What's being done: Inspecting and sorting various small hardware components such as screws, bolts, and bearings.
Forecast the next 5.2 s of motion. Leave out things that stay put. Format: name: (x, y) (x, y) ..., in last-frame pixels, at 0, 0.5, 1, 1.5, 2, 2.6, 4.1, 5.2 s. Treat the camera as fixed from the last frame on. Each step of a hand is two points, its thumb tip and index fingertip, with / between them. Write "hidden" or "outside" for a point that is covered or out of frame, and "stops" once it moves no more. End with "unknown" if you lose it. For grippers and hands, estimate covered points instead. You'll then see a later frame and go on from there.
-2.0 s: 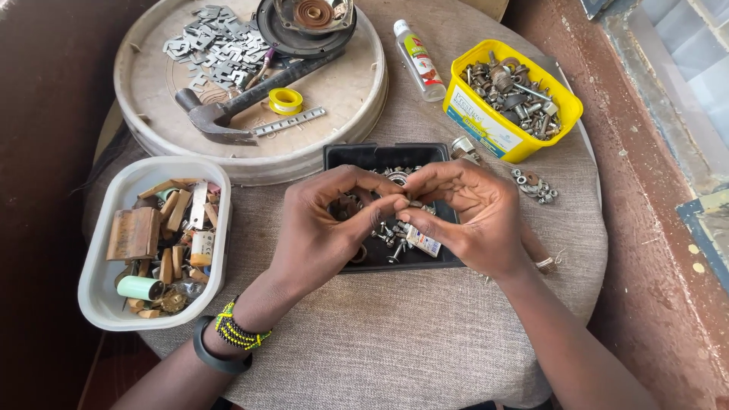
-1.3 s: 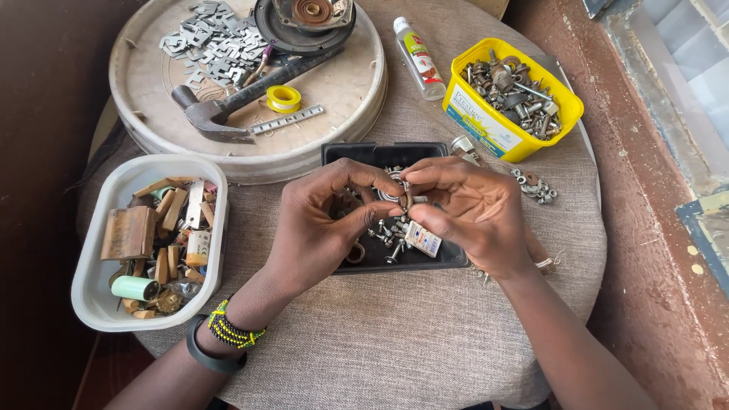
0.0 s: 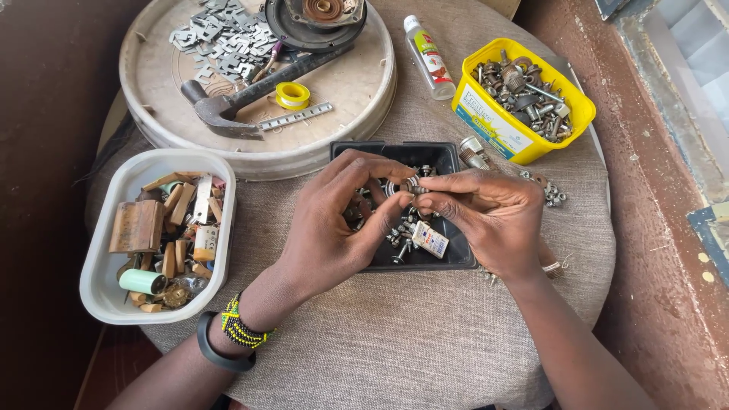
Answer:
left hand: (409, 191)/(409, 171) (421, 210)/(412, 175) (422, 213)/(415, 173) (417, 210)/(411, 177) (416, 205)/(413, 190) (407, 201)/(414, 186) (401, 201)/(401, 186) (405, 214)/(404, 186)
right hand: (422, 199)/(426, 179) (425, 202)/(430, 188) (424, 205)/(431, 188) (420, 206)/(426, 189) (421, 206)/(426, 188) (417, 210)/(426, 197) (415, 208)/(418, 192) (415, 209)/(416, 194)

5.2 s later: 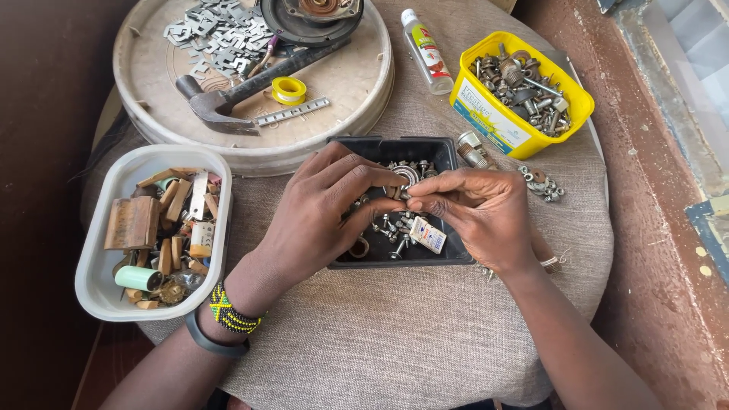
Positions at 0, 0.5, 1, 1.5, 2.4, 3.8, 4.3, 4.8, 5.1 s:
short metal bolt with nut and washer: (403, 195) (408, 193) (407, 193) (404, 194) (406, 194) (410, 200) (414, 208) stops
left hand: (402, 209)/(400, 181) (409, 214)/(412, 166) (406, 208)/(405, 168) (398, 201)/(397, 181) (401, 203)/(403, 189) (394, 192)/(387, 207) (398, 191)/(390, 231) (401, 201)/(392, 200) (404, 201)/(390, 212)
right hand: (412, 204)/(413, 189) (416, 202)/(419, 190) (416, 197)/(416, 187) (414, 198)/(412, 187) (426, 196)/(417, 184) (404, 209)/(402, 188) (401, 215)/(405, 196) (409, 214)/(415, 188) (398, 218)/(406, 195)

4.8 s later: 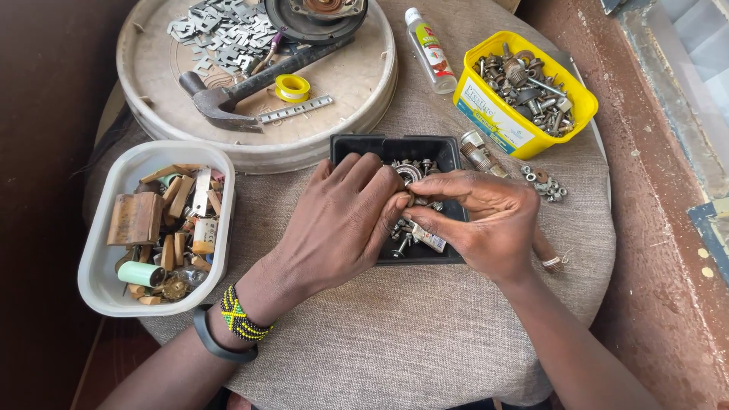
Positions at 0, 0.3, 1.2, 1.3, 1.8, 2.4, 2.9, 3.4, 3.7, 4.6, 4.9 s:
short metal bolt with nut and washer: (418, 202) (419, 206) (417, 202) (417, 203) (419, 197) (415, 191) (419, 183) (420, 184) (418, 186) (422, 187) (413, 193)
left hand: (405, 198)/(396, 198) (408, 198)/(393, 209) (403, 187)/(399, 207) (404, 187)/(400, 210) (407, 182)/(400, 193) (404, 183)/(408, 173) (403, 183)/(413, 175) (403, 180)/(404, 178) (404, 185)/(404, 180) (404, 195)/(406, 173) (399, 187)/(401, 182)
right hand: (412, 211)/(419, 186) (401, 216)/(410, 192) (404, 206)/(414, 187) (403, 206)/(412, 190) (408, 202)/(420, 183) (403, 201)/(418, 177) (409, 200)/(417, 162) (413, 201)/(421, 174) (410, 201)/(421, 171) (413, 200)/(421, 171) (409, 205)/(413, 186)

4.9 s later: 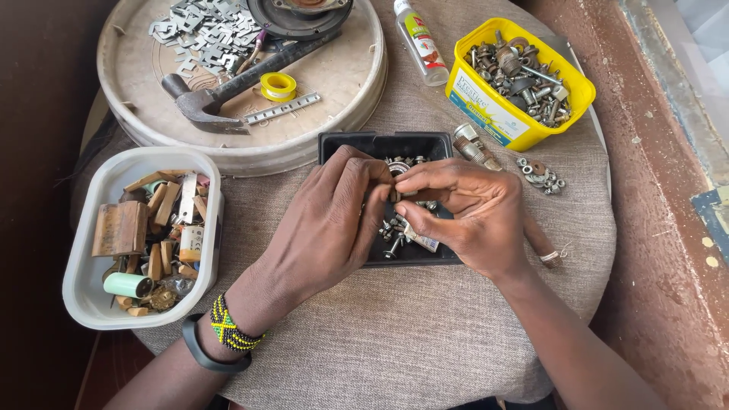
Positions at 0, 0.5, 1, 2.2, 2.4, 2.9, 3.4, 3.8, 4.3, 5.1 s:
short metal bolt with nut and washer: (400, 195) (407, 198) (407, 196) (406, 193) (403, 199) (404, 188) (404, 192) (397, 194) (399, 192) (413, 203)
left hand: (384, 190)/(387, 184) (394, 197)/(381, 197) (392, 193)/(381, 207) (396, 196)/(378, 207) (389, 189)/(376, 205) (403, 202)/(395, 183) (398, 203)/(397, 182) (381, 186)/(377, 220) (388, 196)/(392, 189) (406, 217)/(403, 184)
right hand: (398, 206)/(401, 187) (400, 209)/(402, 186) (402, 208)/(405, 187) (401, 208)/(404, 177) (395, 210)/(403, 178) (413, 192)/(414, 178) (413, 194)/(415, 188) (417, 198)/(409, 192) (421, 194)/(408, 193) (429, 206)/(434, 193)

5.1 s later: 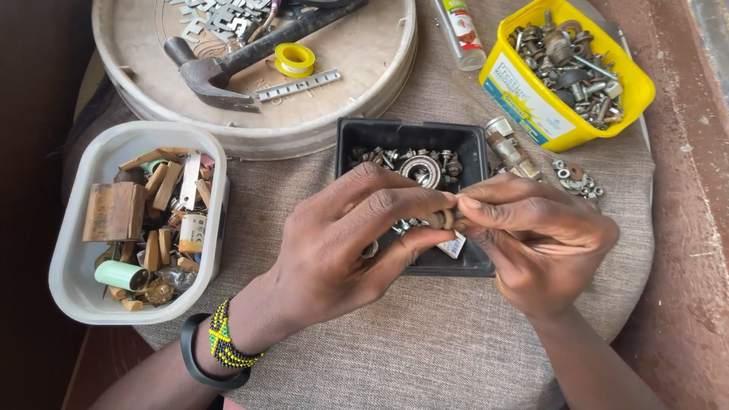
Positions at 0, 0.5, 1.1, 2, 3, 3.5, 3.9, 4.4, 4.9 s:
short metal bolt with nut and washer: (450, 218) (446, 217) (435, 205) (433, 198) (428, 189) (433, 191) (429, 192) (428, 195) (433, 197)
left hand: (445, 238)/(445, 199) (440, 232)/(445, 200) (428, 219)/(439, 200) (424, 213)/(433, 188) (421, 198)/(419, 182) (423, 204)/(426, 182) (422, 203)/(427, 182) stops
right hand: (464, 219)/(472, 205) (463, 227)/(472, 211) (446, 211)/(454, 206) (444, 194)/(449, 190) (440, 195)/(440, 180) (453, 190)/(454, 184) (454, 194)/(451, 191) (450, 188)/(445, 190) (439, 200)/(452, 193)

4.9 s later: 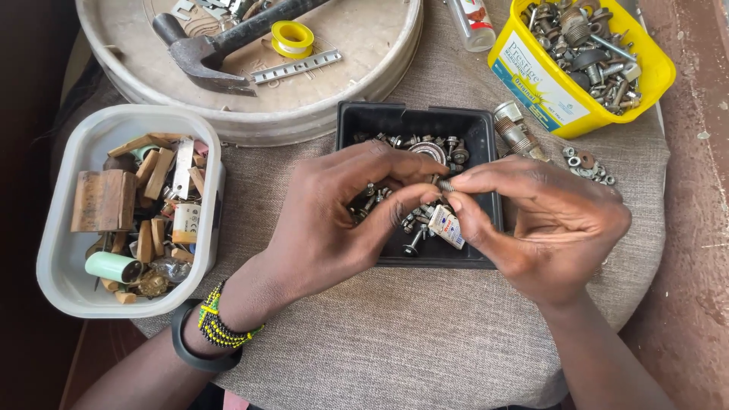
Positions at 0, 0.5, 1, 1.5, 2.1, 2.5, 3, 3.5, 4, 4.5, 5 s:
short metal bolt with nut and washer: (443, 184) (434, 185) (438, 179) (444, 185) (437, 187) (437, 179) (439, 172) (440, 174) (440, 172) (441, 175) (448, 205)
left hand: (431, 193)/(442, 172) (440, 196)/(445, 159) (447, 213)/(448, 143) (446, 206)/(442, 176) (442, 201)/(442, 176) (460, 220)/(449, 152) (454, 204)/(438, 160) (445, 185)/(444, 167) (447, 188)/(436, 165) (443, 186)/(445, 204) (444, 214)/(448, 207)
right hand: (448, 188)/(462, 181) (443, 198)/(458, 184) (455, 188)/(461, 169) (457, 196)/(469, 185) (450, 191)/(453, 176) (456, 182)/(459, 175) (455, 174)/(458, 161) (452, 177)/(451, 168) (451, 179)/(450, 165) (451, 179)/(452, 169) (447, 208)/(458, 189)

